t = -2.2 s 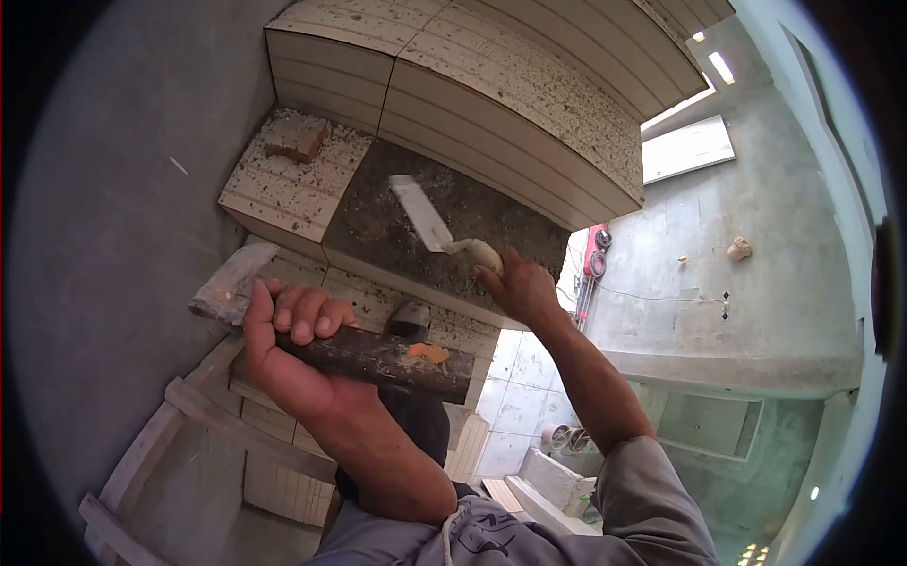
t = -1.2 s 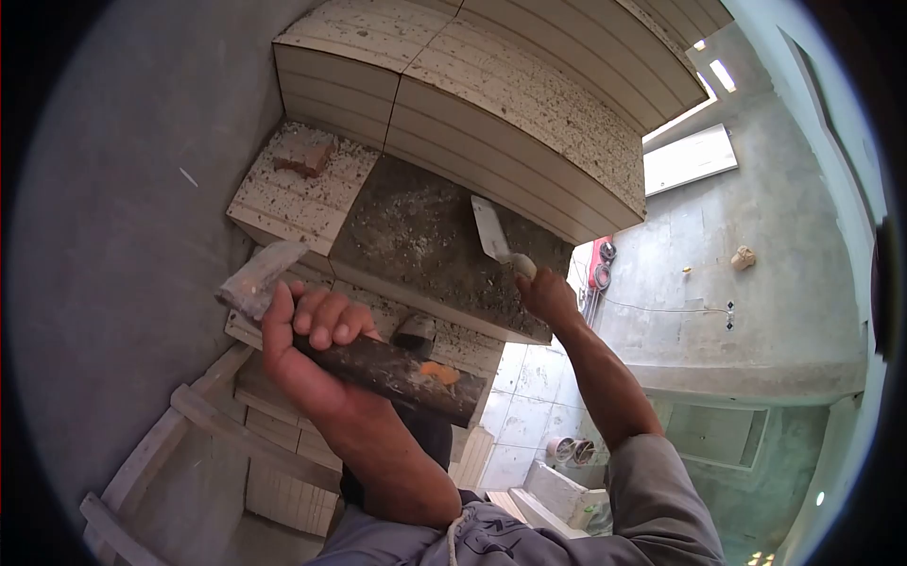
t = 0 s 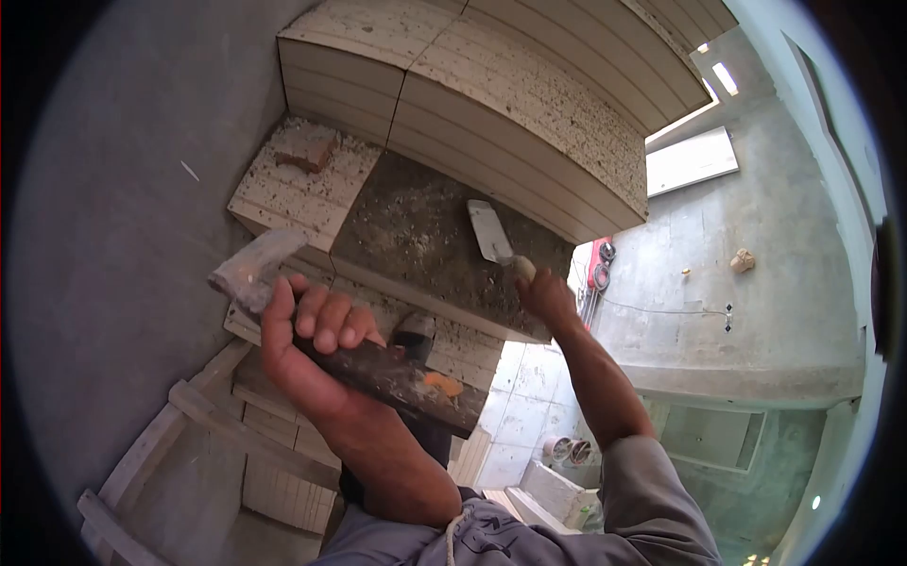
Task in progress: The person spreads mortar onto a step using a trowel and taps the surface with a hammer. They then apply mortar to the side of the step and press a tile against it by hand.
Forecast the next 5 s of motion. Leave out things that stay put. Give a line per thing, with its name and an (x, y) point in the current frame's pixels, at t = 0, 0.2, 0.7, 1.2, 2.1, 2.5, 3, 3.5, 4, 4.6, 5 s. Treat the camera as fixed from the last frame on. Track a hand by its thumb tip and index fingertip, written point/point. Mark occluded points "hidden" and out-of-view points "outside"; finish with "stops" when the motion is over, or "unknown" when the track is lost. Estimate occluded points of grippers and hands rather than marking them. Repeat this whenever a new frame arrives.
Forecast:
metal trowel with pale wooden handle: (502, 256) (458, 260) (452, 267) (497, 255) (494, 263) (496, 256) (481, 255) (498, 253) (525, 209) (520, 209) (518, 200)
hammer with dark flat handle: (332, 357) (344, 346) (348, 344) (346, 343) (337, 344) (333, 345) (327, 338) (321, 340) (311, 307) (345, 238) (347, 229)
left hand: (271, 281)/(286, 284) (275, 283)/(292, 282) (285, 269)/(300, 272) (284, 266)/(299, 269) unknown
right hand: (515, 279)/(538, 282) (488, 285)/(515, 285) (487, 291)/(513, 282) (510, 273)/(535, 279) (512, 282)/(537, 287) (515, 272)/(540, 276) (506, 283)/(533, 289) (529, 285)/(546, 273) (536, 237)/(548, 227) (522, 244)/(539, 230) (517, 242)/(536, 229)

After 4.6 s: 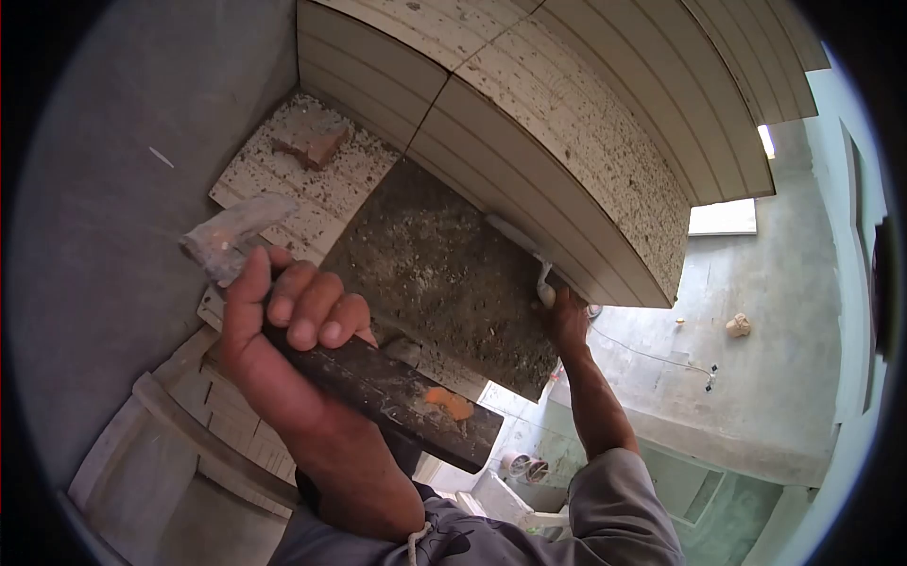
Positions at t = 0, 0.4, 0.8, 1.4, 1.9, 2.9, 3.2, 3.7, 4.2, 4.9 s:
metal trowel with pale wooden handle: (543, 260) (544, 250) (538, 249) (531, 252) (548, 261) (580, 290) (577, 300) (540, 257) (539, 258) (549, 281)
hammer with dark flat handle: (326, 362) (330, 340) (350, 314) (352, 316) (353, 319) (361, 314) (364, 310) (353, 309) (340, 314) (351, 308)
left hand: (249, 256)/(268, 252) (260, 234)/(274, 235) (282, 213)/(300, 213) (283, 216)/(303, 216) (282, 214)/(302, 209) (302, 211)/(317, 211) (302, 202)/(317, 202) (284, 211)/(301, 211) (270, 216)/(283, 216) (282, 214)/(294, 216)
right hand: (536, 301)/(559, 290) (531, 298)/(555, 286) (528, 294)/(551, 282) (524, 295)/(549, 283) (537, 304)/(560, 292) (560, 320)/(584, 310) (563, 331)/(584, 325) (533, 300)/(556, 290) (530, 295)/(555, 288) (538, 323)/(557, 318)

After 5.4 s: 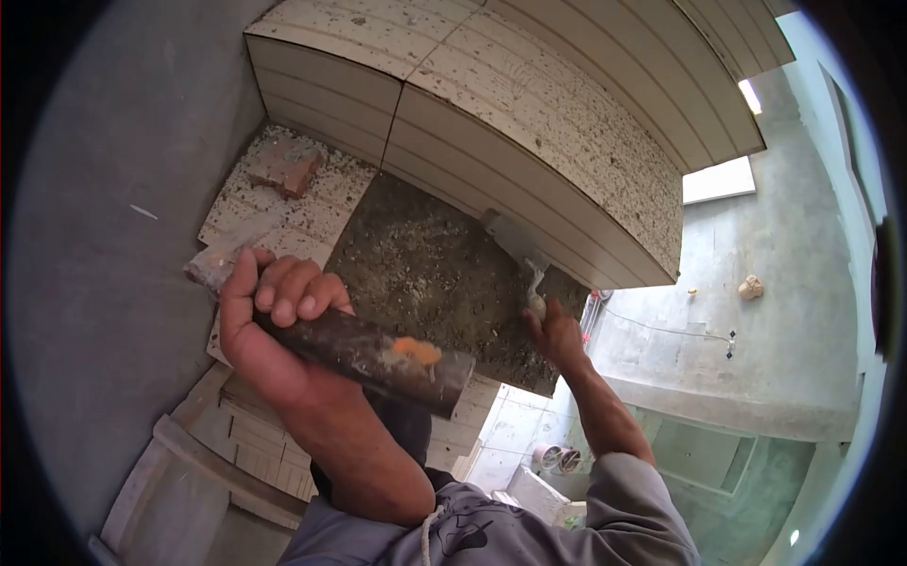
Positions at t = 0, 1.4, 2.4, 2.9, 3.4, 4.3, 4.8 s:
metal trowel with pale wooden handle: (536, 266) (530, 280) (534, 274) (537, 285) (544, 286) (516, 250) (494, 234)
hammer with dark flat handle: (316, 337) (306, 338) (313, 341) (307, 338) (321, 331) (311, 324) (296, 329)
left hand: (237, 257)/(248, 260) (235, 257)/(246, 262) (246, 256)/(257, 261) (237, 259)/(244, 267) (257, 249)/(266, 256) (242, 234)/(250, 246) (221, 247)/(231, 252)
right hand: (527, 315)/(548, 312) (513, 322)/(535, 322) (515, 318)/(535, 318) (518, 323)/(539, 319) (528, 325)/(549, 324) (510, 291)/(535, 284) (487, 279)/(513, 271)

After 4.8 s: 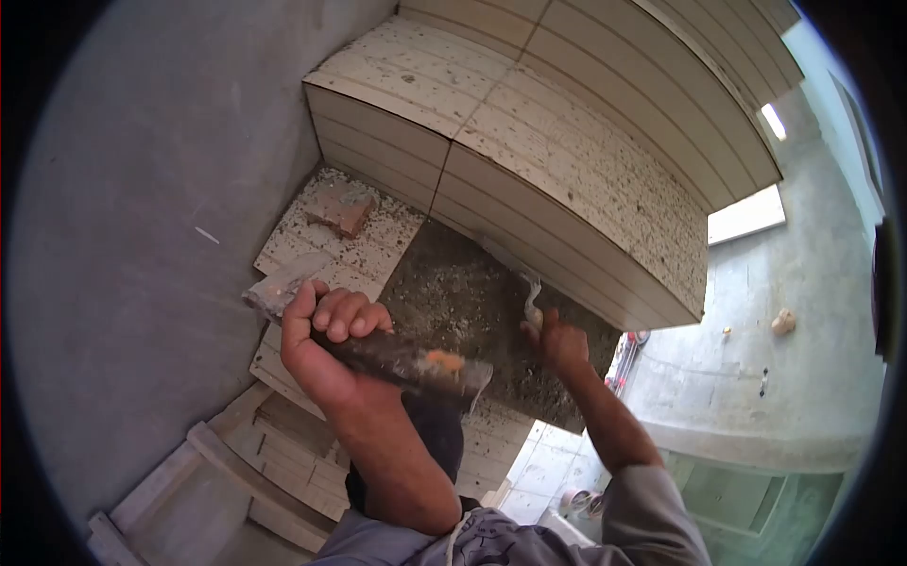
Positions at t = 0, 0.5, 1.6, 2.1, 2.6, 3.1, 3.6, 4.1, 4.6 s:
metal trowel with pale wooden handle: (531, 279) (523, 278) (501, 268) (492, 267) (495, 266) (491, 272) (493, 260) (493, 253) (477, 263)
hammer with dark flat handle: (359, 351) (358, 359) (353, 351) (350, 357) (342, 364) (346, 366) (347, 359) (338, 356) (341, 356)
left hand: (298, 278)/(307, 283) (302, 283)/(311, 288) (295, 290)/(303, 294) (293, 293)/(301, 298) (286, 305)/(294, 309) (289, 295)/(297, 302) (292, 290)/(301, 292) stops
right hand: (524, 320)/(548, 314) (514, 319)/(541, 314) (494, 311)/(521, 304) (488, 305)/(514, 300) (485, 309)/(511, 302) (479, 318)/(506, 313) (481, 302)/(506, 298) (473, 289)/(503, 285) (470, 316)/(500, 310)

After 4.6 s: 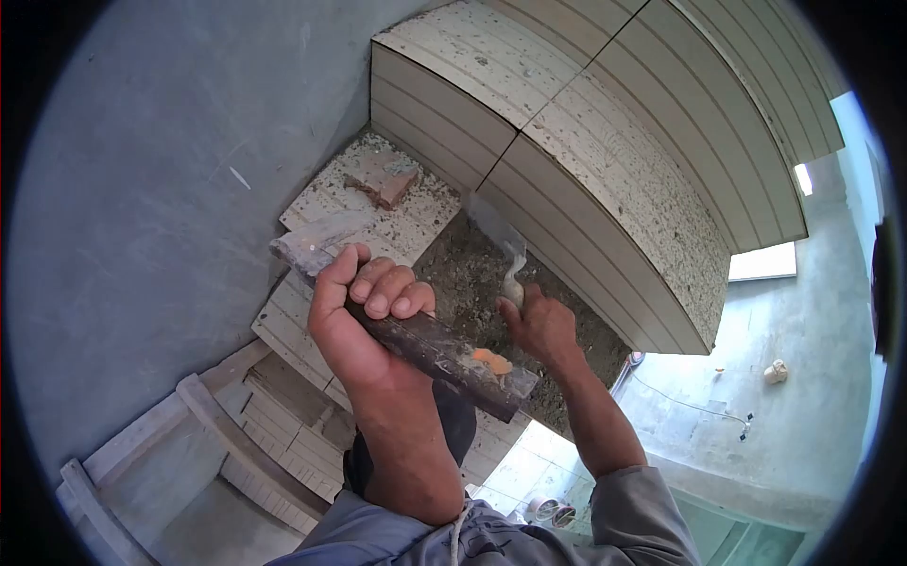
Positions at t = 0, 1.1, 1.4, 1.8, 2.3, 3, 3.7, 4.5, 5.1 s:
right hand: (503, 308)/(530, 308) (502, 309)/(528, 308) (504, 290)/(528, 288) (497, 298)/(522, 291) (497, 300)/(522, 296) (495, 295)/(520, 293) (494, 291)/(516, 294) (494, 295)/(520, 295) (495, 300)/(521, 302)

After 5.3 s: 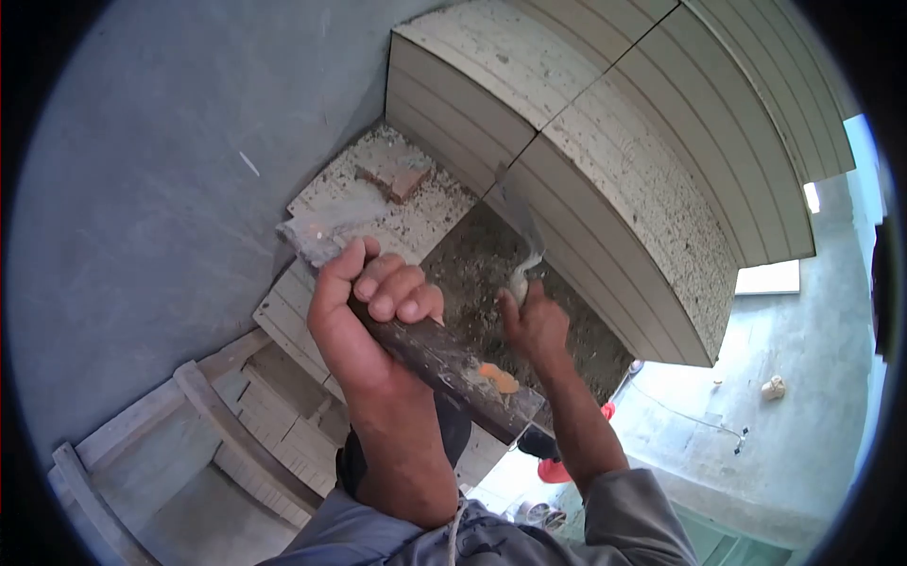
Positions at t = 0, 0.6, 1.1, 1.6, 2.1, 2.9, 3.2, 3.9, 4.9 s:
metal trowel with pale wooden handle: (533, 256) (517, 260) (527, 256) (528, 256) (521, 267) (501, 280) (502, 284) (542, 308) (543, 502)
hammer with dark flat handle: (398, 335) (397, 332) (400, 337) (390, 338) (378, 348) (372, 390) (343, 452) (344, 523) outside
left hand: (352, 246)/(365, 249) (349, 244)/(359, 249) (354, 242)/(364, 244) (343, 253)/(353, 255) (323, 259)/(333, 264) (317, 300)/(329, 307) (288, 365)/(298, 371) (299, 463)/(310, 475) outside/(514, 559)
right hand: (502, 294)/(527, 295) (500, 299)/(526, 300) (500, 293)/(527, 296) (500, 296)/(525, 297) (499, 312)/(519, 311) (480, 321)/(506, 318) (480, 321)/(506, 320) (535, 352)/(560, 345) outside

